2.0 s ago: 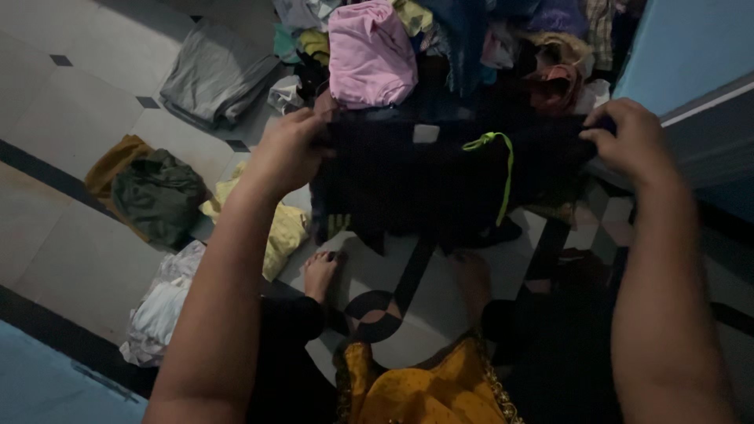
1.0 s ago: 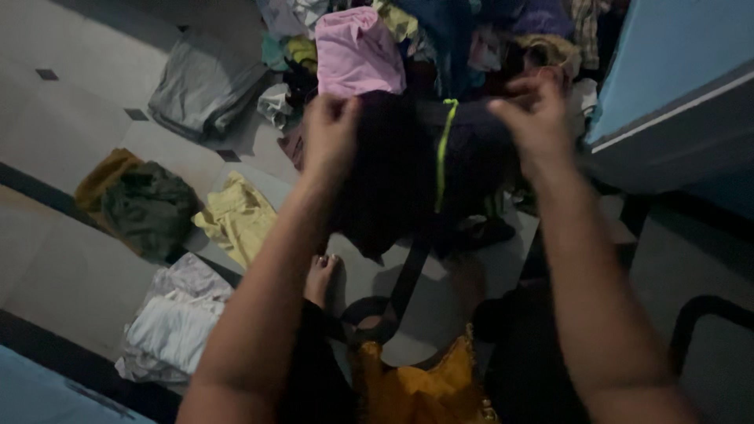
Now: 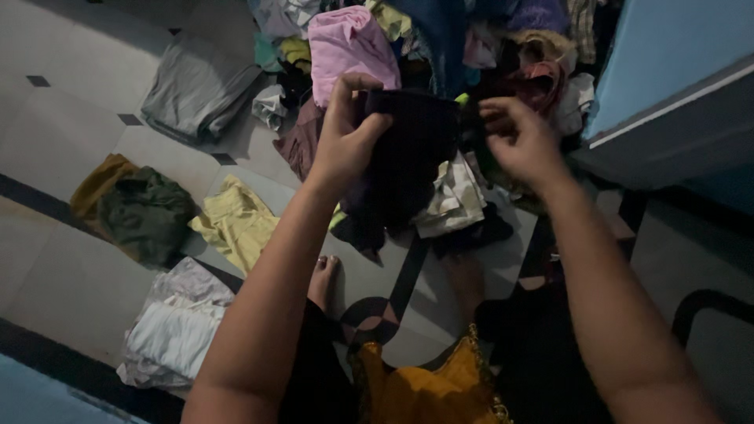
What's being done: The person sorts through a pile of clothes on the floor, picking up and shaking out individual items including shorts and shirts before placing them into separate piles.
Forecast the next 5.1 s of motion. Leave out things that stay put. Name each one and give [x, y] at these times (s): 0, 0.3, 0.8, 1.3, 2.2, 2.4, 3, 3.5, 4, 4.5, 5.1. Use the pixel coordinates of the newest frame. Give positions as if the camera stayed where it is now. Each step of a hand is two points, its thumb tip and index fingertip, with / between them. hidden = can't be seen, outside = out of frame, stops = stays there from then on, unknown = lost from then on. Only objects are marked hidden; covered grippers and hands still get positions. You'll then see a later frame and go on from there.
navy shorts with neon stripes: [403, 159] [415, 166] [417, 180] [431, 158] [429, 151] [426, 162] [439, 102] [433, 183] [442, 176] [425, 157] [430, 156]
left hand: [385, 117]/[376, 84] [395, 130]/[399, 95] [379, 118]/[389, 93] [377, 126]/[397, 98] [359, 135]/[363, 72] [373, 133]/[372, 74] [351, 96]/[363, 66] [428, 268]/[432, 237] [400, 190]/[394, 181] [388, 126]/[365, 116] [321, 92]/[293, 97]
right hand: [497, 131]/[485, 107] [464, 162]/[458, 107] [503, 156]/[504, 122] [499, 141]/[508, 126] [513, 127]/[515, 94] [516, 145]/[489, 93] [549, 61]/[544, 45] [528, 214]/[505, 206] [503, 162]/[483, 150] [480, 148]/[473, 146] [444, 172]/[454, 180]

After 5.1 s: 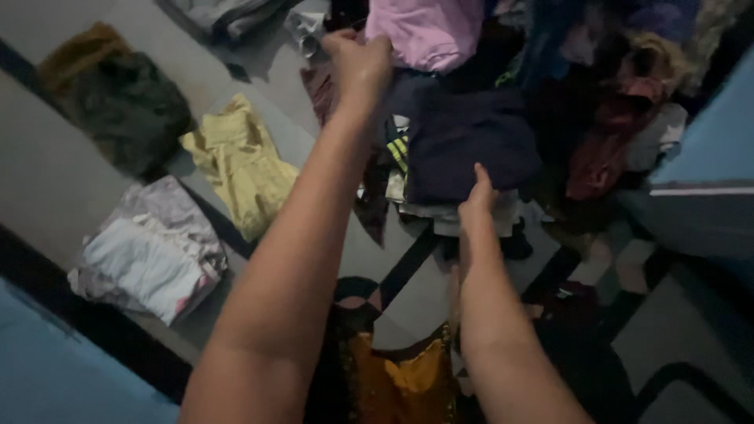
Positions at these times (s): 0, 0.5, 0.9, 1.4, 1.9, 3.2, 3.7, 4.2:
navy shorts with neon stripes: [469, 144] [459, 128] [343, 152] [124, 66] [228, 174] outside stops
blue denim shorts: [548, 33] [548, 33] [548, 33] [548, 33] [548, 33] [548, 33] outside [415, 60]
left hand: [379, 32]/[344, 27] [208, 60]/[177, 65] [192, 59]/[191, 66] [33, 54]/[29, 64] [18, 42]/[33, 58] [265, 8]/[261, 20] [333, 40]/[325, 48] [322, 26]/[315, 32]
right hand: [477, 164]/[482, 175] [467, 121]/[464, 116] [348, 143]/[340, 137] [211, 89]/[206, 91] [243, 132]/[238, 139] [396, 70]/[393, 63] outside [381, 156]/[380, 125]

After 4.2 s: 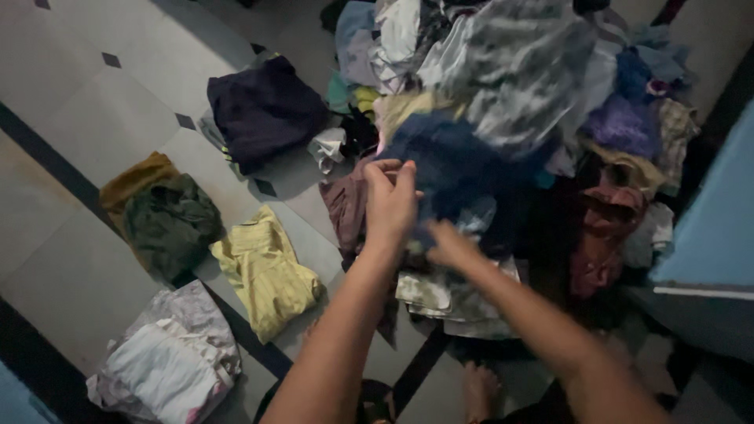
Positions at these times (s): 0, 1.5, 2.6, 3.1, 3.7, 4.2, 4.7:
blue denim shorts: [465, 177] [464, 266] [549, 308] [525, 267] [532, 252] [541, 243] [581, 245]
left hand: [408, 164]/[396, 165] [428, 262]/[432, 221] [501, 261]/[458, 196] [523, 254]/[492, 235] [550, 255]/[529, 233] [532, 239]/[536, 217] [527, 337]/[527, 271]
right hand: [431, 256]/[429, 227] [512, 272]/[512, 257] [640, 292]/[642, 275] [563, 255]/[602, 245] [581, 268]/[584, 224] [612, 279]/[677, 203] [656, 254]/[663, 222]

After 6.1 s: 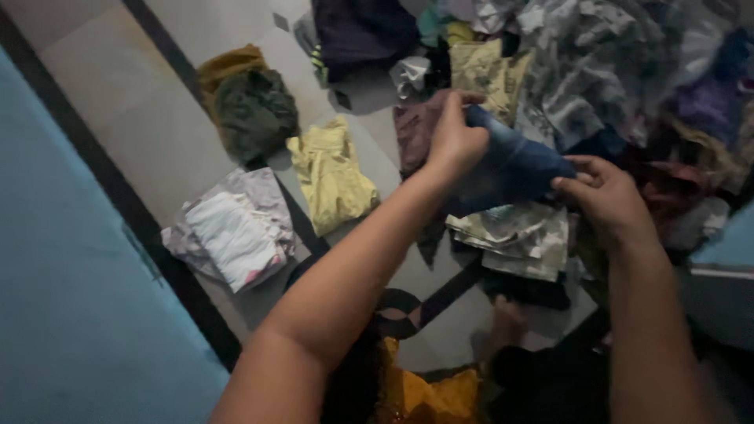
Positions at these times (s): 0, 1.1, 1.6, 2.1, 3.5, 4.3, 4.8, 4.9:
blue denim shorts: [509, 167] [554, 150] [483, 92] [395, 121] [165, 153] stops
white and olive camouflage pants: [512, 236] [512, 236] [512, 236] [512, 236] [512, 236] [512, 236] [512, 236] [568, 230]
teal patterned cloth: [493, 198] [493, 198] [493, 198] [493, 198] [493, 198] [493, 198] [557, 179] [564, 171]
left hand: [476, 130]/[477, 96] [531, 105]/[495, 101] [477, 75]/[491, 79] [355, 137]/[360, 123] [287, 238]/[295, 243] [515, 162]/[504, 147] [569, 197]/[558, 173] [558, 201]/[551, 180]
right hand: [555, 182]/[560, 162] [552, 157]/[563, 147] [493, 178]/[467, 129] [431, 148]/[412, 142] [371, 224]/[370, 212] [568, 203]/[573, 178] [576, 210]/[583, 191] [566, 217]/[567, 201]

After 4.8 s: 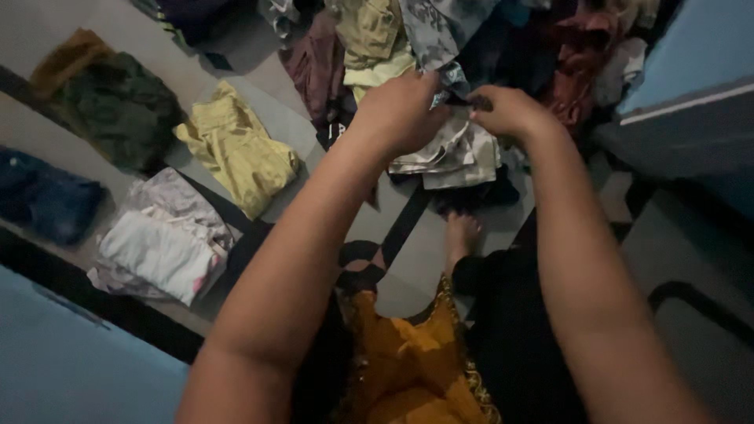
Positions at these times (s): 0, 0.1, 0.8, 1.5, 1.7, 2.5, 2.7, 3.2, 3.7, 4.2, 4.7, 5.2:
white and olive camouflage pants: [450, 153] [449, 151] [431, 142] [445, 144] [448, 140] [433, 93] [434, 94] [448, 103] [437, 94] [443, 81] [456, 64] [474, 53]
teal patterned cloth: [448, 88] [446, 78] [409, 170] stops
left hand: [446, 111]/[430, 86] [439, 117]/[429, 96] [404, 110]/[398, 97] [401, 102]/[398, 87] [406, 104]/[400, 85] [394, 87]/[386, 53] [388, 85]/[370, 74] [386, 66]/[385, 19] [389, 71]/[403, 49] [373, 60]/[359, 32] [401, 15]/outside [412, 101]/[422, 63]
right hand: [473, 117]/[477, 93] [467, 125]/[467, 107] [426, 111]/[428, 106] [421, 144]/[428, 139] [427, 140]/[427, 130] [509, 34]/[511, 31] [531, 33]/[527, 38] [527, 58]/[503, 47] [511, 80]/[523, 45] [565, 31]/[561, 45] [577, 23]/outside [548, 8]/outside

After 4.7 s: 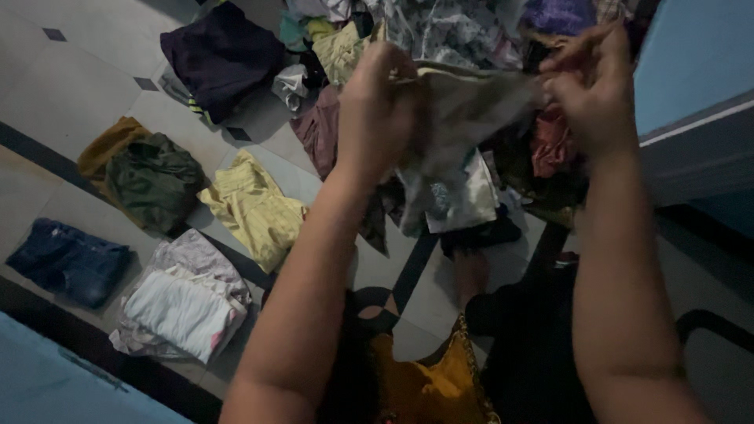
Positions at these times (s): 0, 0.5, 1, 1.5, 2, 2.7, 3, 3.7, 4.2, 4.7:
white and olive camouflage pants: [459, 118] [475, 107] [529, 109] [529, 124] [455, 103] [450, 121] [459, 117] [453, 91] [447, 113] [477, 111]
left hand: [408, 87]/[404, 69] [424, 151]/[429, 120] [398, 144]/[394, 112] [405, 146]/[383, 116] [408, 94]/[404, 51] [391, 118]/[382, 89] [388, 105]/[375, 85] [440, 88]/[426, 64] [443, 88]/[427, 46] [437, 119]/[423, 69]
right hand: [552, 74]/[573, 42] [524, 66]/[525, 45] [611, 47]/[606, 20] [724, 55]/[716, 28] [567, 78]/[584, 54] [499, 70]/[535, 61] [514, 90]/[537, 54] [453, 79]/[486, 57] [480, 84]/[479, 54] [515, 66]/[519, 41]

